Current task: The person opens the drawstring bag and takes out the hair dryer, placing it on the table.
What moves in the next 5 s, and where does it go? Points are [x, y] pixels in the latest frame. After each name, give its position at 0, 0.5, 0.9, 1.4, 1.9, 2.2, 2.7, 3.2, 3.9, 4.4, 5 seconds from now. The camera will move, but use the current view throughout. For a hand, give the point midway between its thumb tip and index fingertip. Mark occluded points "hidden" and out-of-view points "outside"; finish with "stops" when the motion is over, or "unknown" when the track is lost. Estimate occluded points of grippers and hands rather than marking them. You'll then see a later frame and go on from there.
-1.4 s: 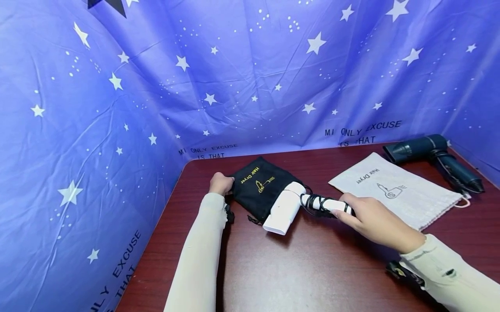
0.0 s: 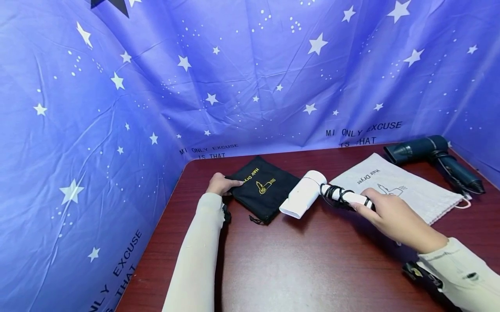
white hair dryer with wrapped black cord: [316, 189] [322, 180] [324, 172] [321, 165] [321, 162] [323, 162] [323, 162] [322, 160] [316, 159] stops
right hand: [366, 205] [367, 198] [365, 192] [359, 184] [354, 179] [354, 178] [353, 177] [349, 175] [338, 180] stops

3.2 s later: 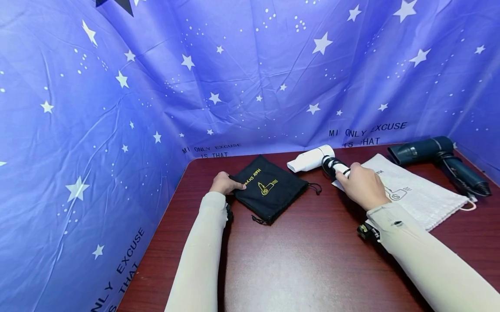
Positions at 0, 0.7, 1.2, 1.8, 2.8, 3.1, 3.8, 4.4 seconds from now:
black drawstring bag: [267, 189] [267, 189] [267, 189] [267, 189] [268, 190] [269, 192] [271, 195] [279, 200]
left hand: [244, 184] [245, 185] [244, 184] [246, 185] [247, 189] [248, 191] [251, 195] [256, 196]
right hand: [352, 175] [341, 181] [338, 183] [342, 182] [308, 190] [295, 199] [302, 208] [311, 214]

